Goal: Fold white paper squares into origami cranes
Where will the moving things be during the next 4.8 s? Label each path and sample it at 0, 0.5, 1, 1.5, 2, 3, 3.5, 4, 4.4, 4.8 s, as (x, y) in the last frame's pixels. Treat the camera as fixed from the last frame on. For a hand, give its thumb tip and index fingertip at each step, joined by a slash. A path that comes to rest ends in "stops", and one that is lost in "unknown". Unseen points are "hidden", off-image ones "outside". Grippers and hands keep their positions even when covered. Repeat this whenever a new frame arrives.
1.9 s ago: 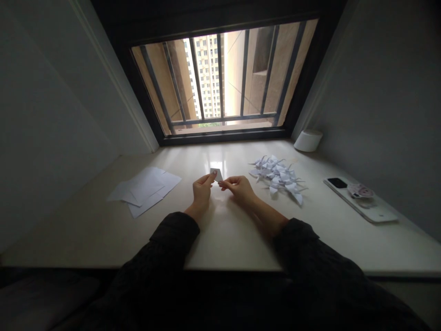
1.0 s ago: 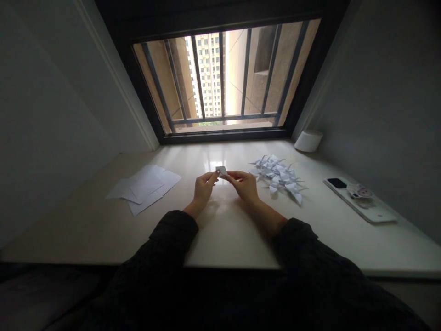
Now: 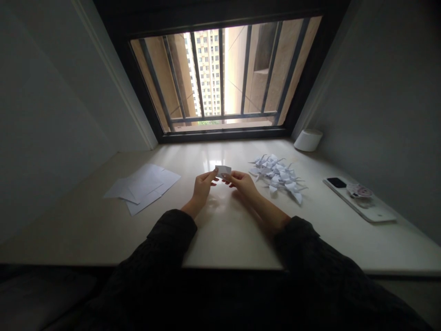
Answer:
left hand: (218, 170)/(221, 174) (217, 169)/(219, 175) (223, 172)/(224, 163) (223, 173)/(224, 165) (222, 173)/(223, 164) (215, 167)/(219, 163) (221, 172)/(227, 170) (220, 173)/(225, 173) (218, 172)/(222, 174) (219, 171)/(217, 161)
right hand: (224, 174)/(224, 179) (225, 175)/(227, 177) (226, 174)/(225, 179) (227, 173)/(228, 173) (228, 173)/(228, 174) (228, 175)/(224, 168) (228, 177)/(226, 175) (231, 175)/(230, 174) (230, 175)/(231, 174) (232, 171)/(230, 170)

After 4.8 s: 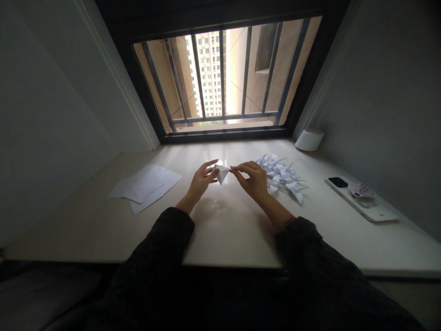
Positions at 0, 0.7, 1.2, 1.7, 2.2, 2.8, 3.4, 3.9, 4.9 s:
left hand: (220, 170)/(218, 161) (223, 175)/(218, 164) (222, 175)/(218, 166) (223, 175)/(220, 169) (223, 176)/(221, 168) (219, 172)/(218, 162) (223, 176)/(223, 165) (223, 179)/(227, 166) (225, 177)/(225, 169)
right hand: (233, 171)/(231, 169) (232, 172)/(230, 171) (227, 178)/(222, 169) (228, 175)/(223, 174) (230, 175)/(224, 173) (229, 171)/(226, 162) (224, 177)/(224, 165) (227, 174)/(225, 164) (226, 175)/(225, 166)

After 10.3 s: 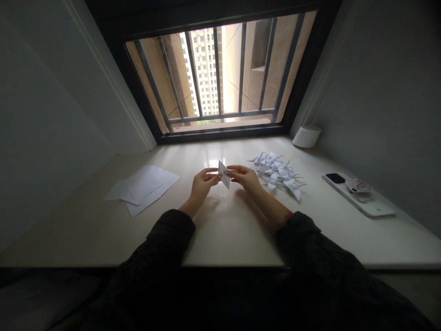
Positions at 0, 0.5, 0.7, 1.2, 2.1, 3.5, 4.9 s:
left hand: (222, 175)/(219, 170) (222, 174)/(224, 175) (224, 176)/(224, 175) (224, 175)/(225, 178) (216, 169)/(218, 169) (222, 174)/(221, 170) (210, 168)/(215, 169)
right hand: (226, 172)/(227, 168) (226, 172)/(225, 168) (226, 173)/(225, 169) (224, 177)/(223, 170) (220, 178)/(219, 182) (219, 179)/(218, 185) (218, 183)/(217, 186)

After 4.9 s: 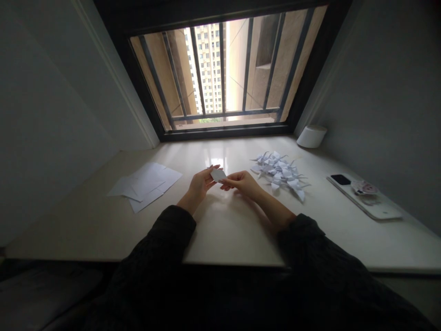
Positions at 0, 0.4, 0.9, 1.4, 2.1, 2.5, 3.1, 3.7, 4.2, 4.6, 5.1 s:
left hand: (213, 166)/(218, 167) (215, 164)/(222, 165) (212, 163)/(218, 166) (200, 163)/(206, 162) (220, 169)/(221, 170) (214, 166)/(219, 169) (219, 164)/(224, 171) (219, 167)/(221, 168) (218, 166)/(220, 167) (217, 165)/(218, 167) (220, 167)/(221, 168)
right hand: (221, 181)/(220, 184) (224, 177)/(222, 182) (220, 180)/(220, 185) (219, 183)/(219, 187) (220, 180)/(219, 184) (219, 182)/(218, 185) (229, 172)/(225, 165) (226, 174)/(226, 168) stops

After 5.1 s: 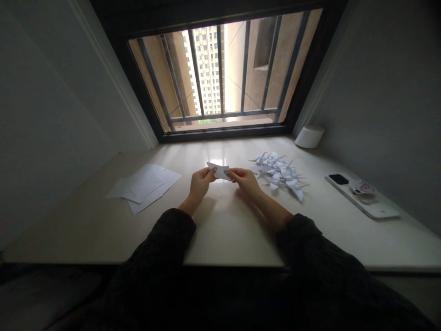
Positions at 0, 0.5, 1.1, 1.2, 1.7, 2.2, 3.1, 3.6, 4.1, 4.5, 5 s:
left hand: (219, 168)/(220, 169) (216, 167)/(218, 169) (225, 172)/(223, 162) (227, 176)/(223, 161) (226, 178)/(221, 164) (224, 176)/(220, 163) (222, 174)/(219, 163) (220, 172)/(222, 165) (227, 181)/(228, 174) (225, 185)/(226, 175) (221, 182)/(223, 173)
right hand: (226, 172)/(224, 172) (222, 179)/(222, 172) (228, 172)/(229, 174) (228, 171)/(229, 174) (227, 172)/(228, 174) (227, 172)/(226, 175) (231, 167)/(228, 162) (227, 172)/(226, 167) (227, 177)/(222, 171) (228, 174)/(227, 172) (226, 175)/(228, 173)

